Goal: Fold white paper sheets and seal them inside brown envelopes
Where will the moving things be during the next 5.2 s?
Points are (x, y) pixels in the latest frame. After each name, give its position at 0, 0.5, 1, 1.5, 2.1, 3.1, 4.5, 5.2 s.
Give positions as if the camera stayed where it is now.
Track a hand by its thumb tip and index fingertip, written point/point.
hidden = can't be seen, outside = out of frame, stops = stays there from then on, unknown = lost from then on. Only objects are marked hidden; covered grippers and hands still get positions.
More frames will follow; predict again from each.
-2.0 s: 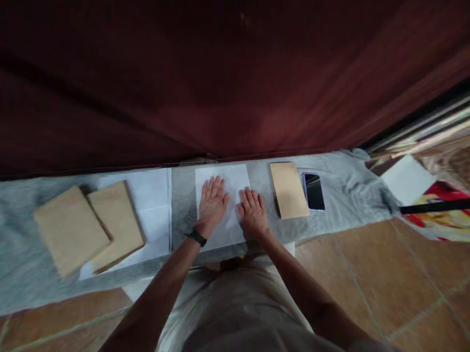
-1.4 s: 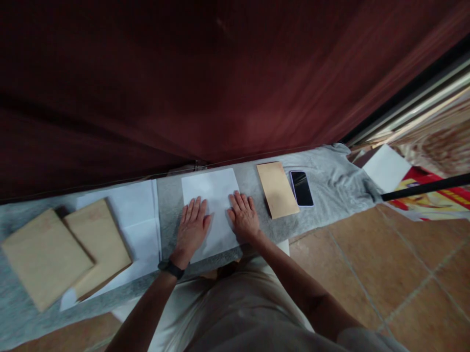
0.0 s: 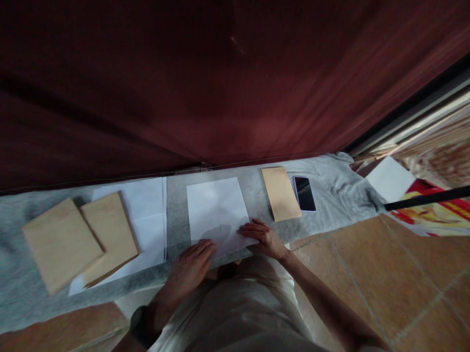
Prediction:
white paper sheet: (219, 216) (217, 208) (215, 204) (215, 201) stops
left hand: (205, 259)/(216, 248) (195, 237)/(194, 238) (191, 220)/(191, 223) (191, 212)/(192, 216) (190, 203)/(187, 206) (191, 201)/(188, 204) (209, 200)/(207, 187) (216, 204)/(211, 189)
right hand: (248, 244)/(239, 235) (246, 221)/(246, 224) (242, 205)/(243, 209) (240, 200)/(243, 203) (238, 192)/(242, 194) (216, 206)/(217, 193) (214, 195)/(215, 184) (227, 196)/(230, 183)

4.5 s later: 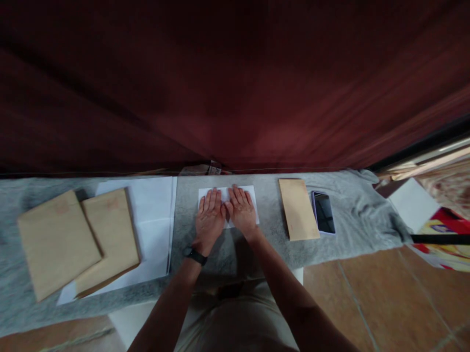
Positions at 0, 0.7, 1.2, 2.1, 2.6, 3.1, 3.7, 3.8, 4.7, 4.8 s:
white paper sheet: (228, 207) (229, 208) (228, 208) (227, 209) (227, 209) (232, 213) (239, 213) (235, 218) (230, 218) (230, 218)
left hand: (221, 207)/(220, 192) (228, 213)/(224, 196) (214, 213)/(210, 198) (209, 213)/(201, 197) (205, 223)/(198, 212) (214, 221)/(213, 222) (223, 222)/(215, 207) (217, 221)/(210, 204) (241, 224)/(241, 208) (239, 222)/(239, 206)
right hand: (227, 203)/(229, 190) (240, 205)/(245, 191) (244, 205)/(249, 192) (244, 210)/(247, 196) (251, 212)/(254, 198) (231, 240)/(230, 218) (256, 222)/(251, 217) (258, 226)/(254, 218) (233, 235)/(228, 220) (232, 237)/(228, 222)

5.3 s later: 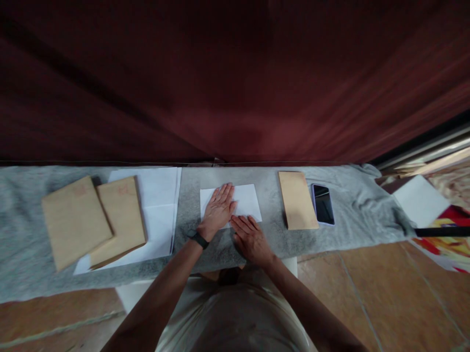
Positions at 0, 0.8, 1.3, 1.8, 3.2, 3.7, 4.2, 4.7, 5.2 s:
left hand: (234, 203)/(234, 189) (230, 229)/(232, 216) (231, 237)/(237, 223) (234, 212)/(235, 199) (221, 209)/(219, 193) (233, 209)/(234, 195) (228, 210)/(225, 195) (230, 211)/(226, 196) (227, 208)/(227, 194)
right hand: (234, 237)/(228, 223) (228, 208)/(224, 198) (229, 203)/(227, 190) (239, 210)/(235, 197) (228, 206)/(227, 193) (237, 205)/(236, 193) (242, 198)/(242, 188) (243, 190)/(240, 186) (236, 202)/(234, 191)

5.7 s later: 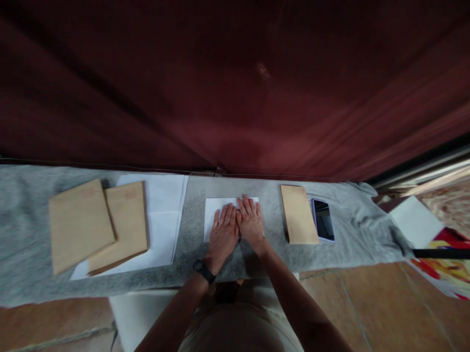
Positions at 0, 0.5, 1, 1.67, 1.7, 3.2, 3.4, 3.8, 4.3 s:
left hand: (233, 223)/(234, 209) (229, 219)/(222, 202) (235, 221)/(224, 203) (224, 228)/(222, 211) (224, 228)/(223, 212) (240, 230)/(242, 215) (235, 230)/(235, 214) (226, 232)/(220, 214) (224, 233)/(218, 215)
right hand: (238, 213)/(237, 201) (247, 216)/(253, 203) (249, 218)/(250, 204) (238, 212)/(237, 201) (236, 212)/(235, 200) (249, 219)/(252, 205) (249, 219)/(252, 205) (250, 219)/(252, 205) (243, 202)/(240, 198)

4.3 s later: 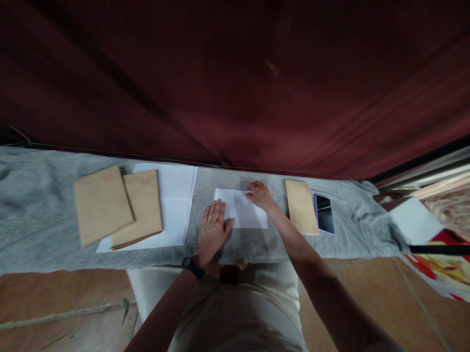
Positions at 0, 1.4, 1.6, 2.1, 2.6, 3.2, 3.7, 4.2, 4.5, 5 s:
left hand: (231, 221)/(225, 204) (228, 235)/(236, 235) (229, 239)/(239, 235) (230, 241)/(240, 232) (240, 265)/(245, 262) (251, 252)/(256, 231) (248, 259)/(256, 239) (248, 259)/(256, 239) (248, 259)/(256, 239) (250, 228)/(255, 215)
right hand: (249, 194)/(246, 190) (267, 205)/(256, 201) (254, 215)/(246, 209) (234, 214)/(230, 202) (235, 202)/(233, 190) (236, 201)/(233, 191) (237, 201)/(234, 190) (251, 221)/(246, 208) (259, 226)/(256, 211) (254, 237)/(252, 221)

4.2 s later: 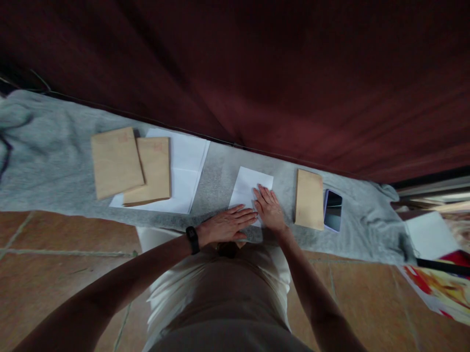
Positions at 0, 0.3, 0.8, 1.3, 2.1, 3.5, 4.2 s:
left hand: (247, 238)/(258, 221) (247, 238)/(258, 221) (254, 210)/(260, 199) (251, 190)/(252, 173) (233, 217)/(246, 209) (234, 194)/(232, 198) (236, 187)/(232, 190)
right hand: (255, 204)/(253, 191) (263, 210)/(262, 196) (256, 219)/(256, 204) (256, 219)/(257, 203) (252, 228)/(253, 213) (266, 205)/(264, 207) (267, 198)/(267, 201)

